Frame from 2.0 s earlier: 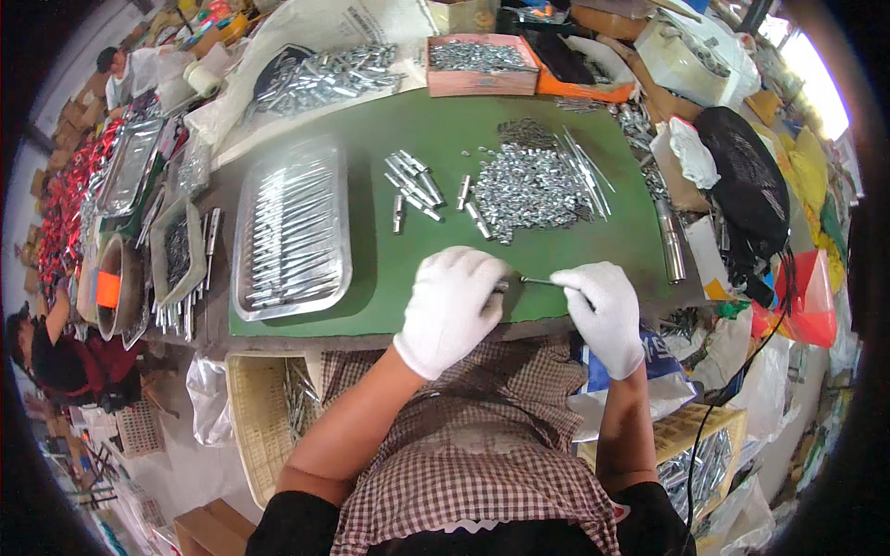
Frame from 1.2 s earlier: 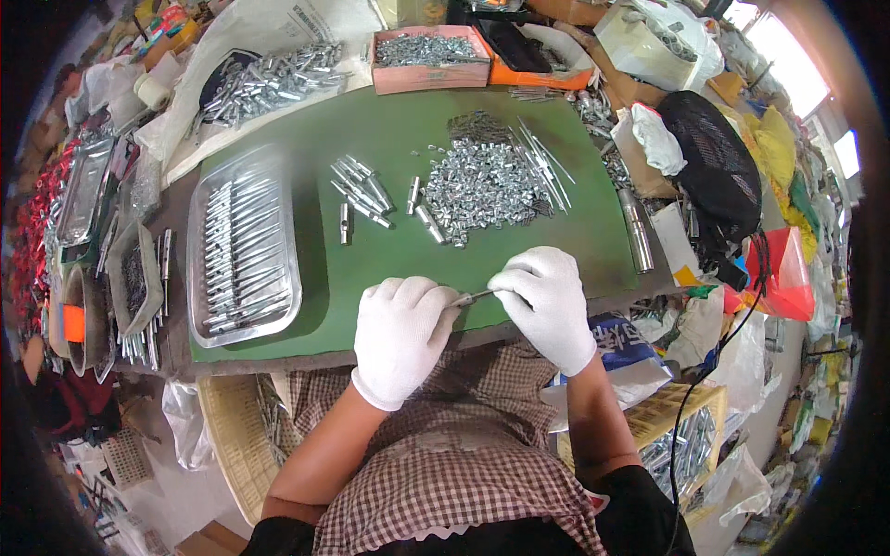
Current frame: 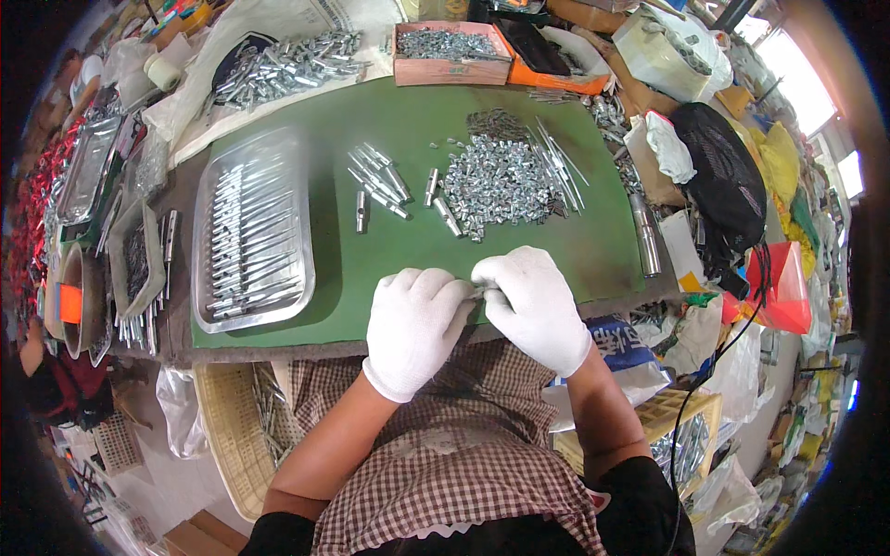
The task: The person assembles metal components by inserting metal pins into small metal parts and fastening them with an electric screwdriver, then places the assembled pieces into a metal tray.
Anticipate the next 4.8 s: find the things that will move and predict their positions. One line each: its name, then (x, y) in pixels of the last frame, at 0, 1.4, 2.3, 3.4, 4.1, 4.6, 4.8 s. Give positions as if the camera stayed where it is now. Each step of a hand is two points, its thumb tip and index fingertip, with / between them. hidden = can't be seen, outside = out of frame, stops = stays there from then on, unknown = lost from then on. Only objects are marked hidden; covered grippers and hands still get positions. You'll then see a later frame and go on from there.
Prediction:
thick steel cylindrical tool: (645, 236) (649, 233) (618, 177) (558, 277) (652, 237) stops
silver metal barrel: (474, 292) (480, 293) hidden (456, 299) hidden hidden hidden
thin metal pin: hidden (519, 279) (462, 316) (503, 295) (348, 282) (264, 274) (269, 267)
left hand: (462, 307)/(463, 295) (468, 305)/(473, 290) (429, 328)/(431, 312) (442, 307)/(442, 298) (362, 285)/(359, 276) (229, 284)/(230, 277) (234, 279)/(236, 276)
right hand: (492, 292)/(483, 277) (639, 255)/(660, 226) (613, 179)/(622, 159) (546, 299)/(573, 254) (583, 167)/(590, 167) (578, 170)/(586, 167) (574, 169)/(582, 167)

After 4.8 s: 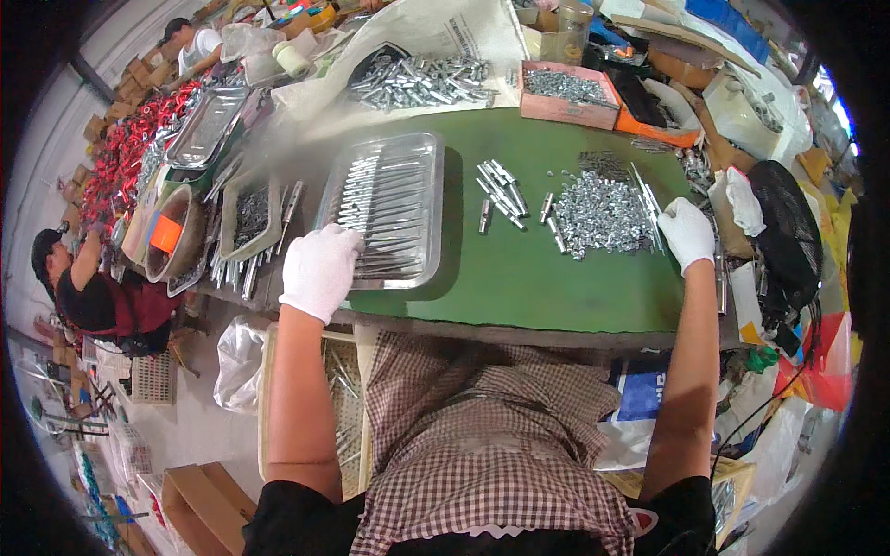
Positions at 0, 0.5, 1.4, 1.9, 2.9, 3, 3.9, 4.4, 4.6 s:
silver metal barrel: hidden hidden hidden (502, 216) (576, 315) stops
left hand: (352, 252)/(353, 250) (346, 253)/(348, 248) (400, 242)/(402, 236) (482, 226)/(482, 209) (562, 321)/(567, 309) stops
right hand: (663, 216)/(670, 215) (665, 218)/(672, 217) (664, 216)/(671, 218) (639, 290)/(638, 282) (630, 317)/(629, 311) (629, 316)/(628, 310) (646, 261)/(648, 258) stops

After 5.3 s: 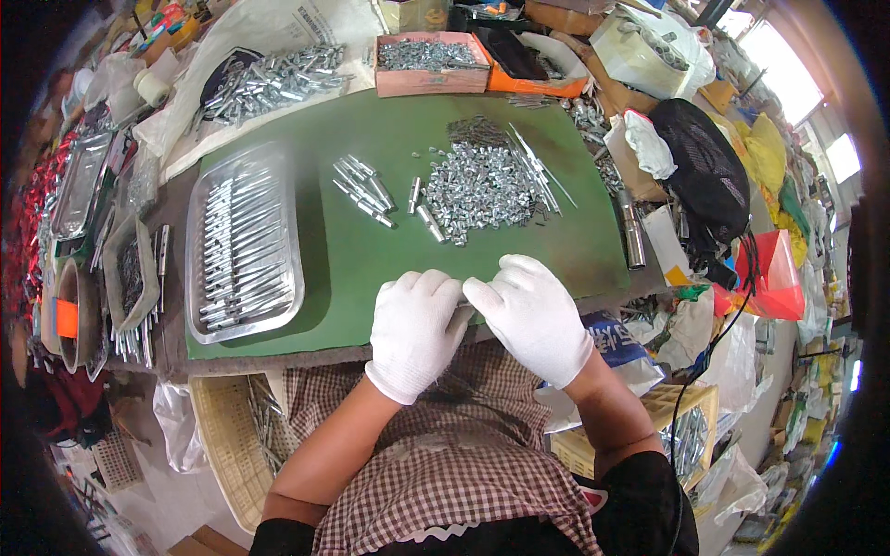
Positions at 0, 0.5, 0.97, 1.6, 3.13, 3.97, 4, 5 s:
thick steel cylindrical tool: (631, 231) (619, 225) (623, 238) (647, 242) stops
silver metal barrel: (463, 303) (475, 300) (479, 297) (279, 232) hidden hidden hidden hidden
thin metal pin: (515, 283) (517, 283) (518, 283) (316, 207) hidden hidden hidden hidden
left hand: (463, 311)/(458, 296) (461, 308)/(461, 301) (470, 309)/(477, 291) (269, 245)/(265, 234) (443, 306)/(452, 288) (457, 307)/(464, 298) stops
right hand: (484, 313)/(480, 292) (620, 249)/(635, 212) (613, 263)/(633, 224) (583, 187)/(588, 189) (540, 291)/(531, 283) (522, 287)/(522, 284) (521, 287)/(519, 285) (486, 291)/(482, 274)

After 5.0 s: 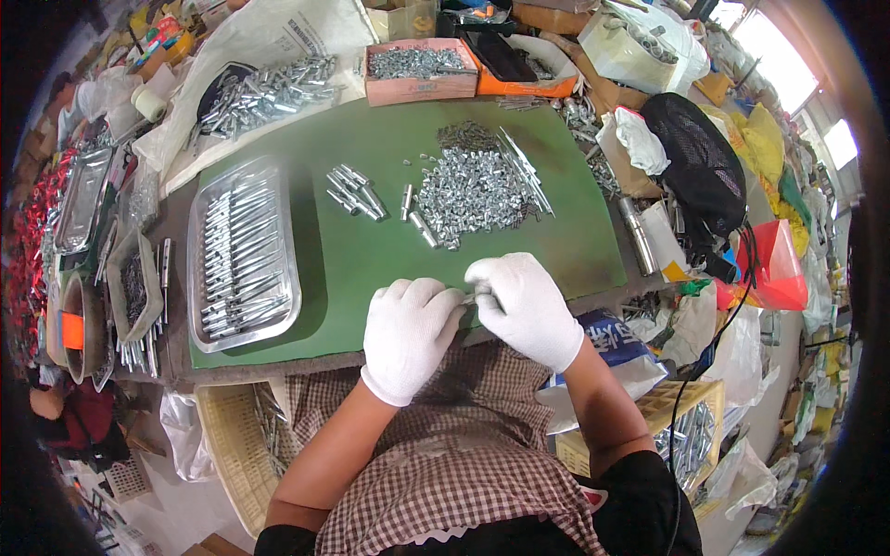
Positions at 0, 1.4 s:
right hand: (481, 293)/(476, 277) (594, 219)/(600, 202)

